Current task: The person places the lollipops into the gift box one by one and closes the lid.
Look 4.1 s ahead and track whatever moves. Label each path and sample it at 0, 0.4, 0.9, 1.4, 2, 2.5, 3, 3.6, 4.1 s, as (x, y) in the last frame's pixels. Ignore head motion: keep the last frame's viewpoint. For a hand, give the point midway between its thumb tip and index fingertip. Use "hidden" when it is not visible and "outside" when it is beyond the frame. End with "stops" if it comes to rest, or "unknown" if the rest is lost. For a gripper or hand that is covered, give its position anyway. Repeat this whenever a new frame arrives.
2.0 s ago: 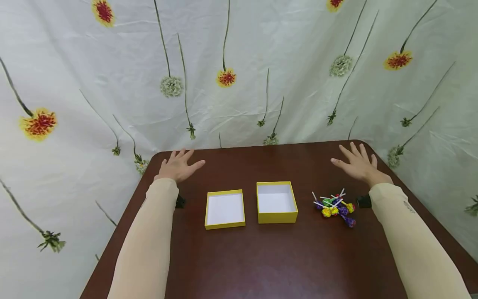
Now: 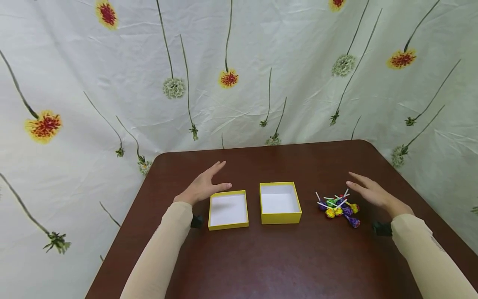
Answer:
yellow lollipop: (353, 208) (353, 208) (353, 208) (353, 208) (353, 208) (353, 207) (354, 206) (358, 204) (362, 200)
left hand: (219, 173) (224, 176) (234, 181) (245, 191) (256, 200) (257, 205) stops
right hand: (337, 177) (340, 182) (339, 189) (343, 200) (343, 205) (342, 207) (343, 207) (346, 204) (352, 199)

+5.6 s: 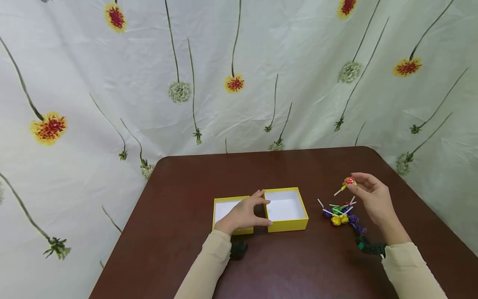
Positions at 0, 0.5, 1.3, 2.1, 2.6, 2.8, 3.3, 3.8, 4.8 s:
yellow lollipop: (348, 182) (328, 182) (290, 194) (274, 210) (272, 213) stops
right hand: (337, 181) (316, 179) (280, 193) (263, 210) (262, 213) (261, 213) (262, 213) (261, 212) (314, 199)

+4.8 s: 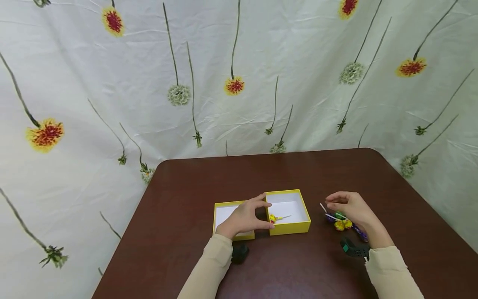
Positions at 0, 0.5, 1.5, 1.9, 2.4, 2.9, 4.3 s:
purple lollipop: (329, 217) (329, 217) (325, 213) (325, 209) (321, 204) (315, 199) (278, 216)
right hand: (316, 203) (322, 212) (313, 215) (313, 211) (309, 205) (304, 196) (267, 216)

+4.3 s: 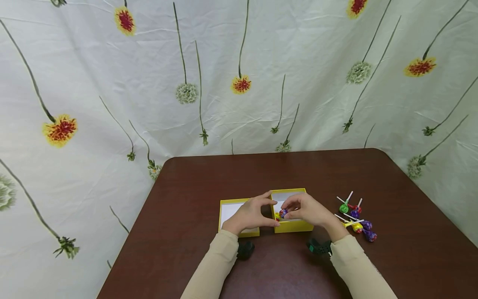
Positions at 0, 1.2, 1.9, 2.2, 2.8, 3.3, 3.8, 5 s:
right hand: (273, 214) (269, 217) (303, 204) (322, 213) (327, 222) (329, 225) (332, 226) (336, 225)

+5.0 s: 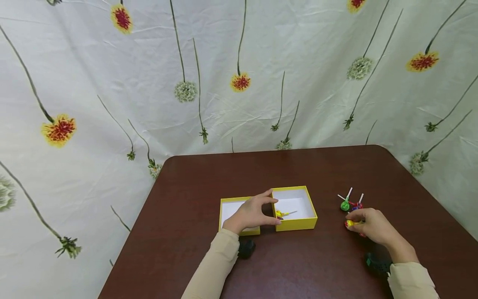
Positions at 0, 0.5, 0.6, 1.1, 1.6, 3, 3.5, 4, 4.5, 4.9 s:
yellow lollipop: (350, 223) (342, 213) (339, 210) (320, 202) (300, 200) (280, 215) stops
right hand: (337, 223) (329, 213) (327, 211) (307, 203) (289, 201) (270, 214) (270, 212) (275, 205) (314, 197) (330, 198)

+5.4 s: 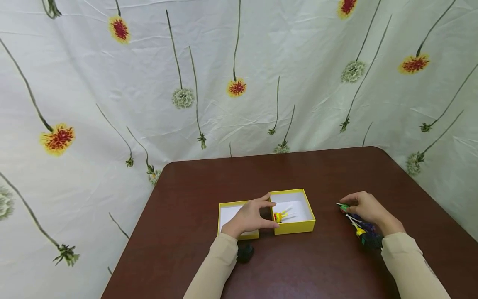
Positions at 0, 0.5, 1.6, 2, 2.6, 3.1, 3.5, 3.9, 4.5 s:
green lollipop: (344, 208) (343, 207) (334, 194) (326, 193) (294, 194) (283, 203) (278, 207) stops
right hand: (333, 207) (330, 208) (323, 193) (315, 191) (283, 195) (272, 203) (267, 206) (266, 206) (268, 200)

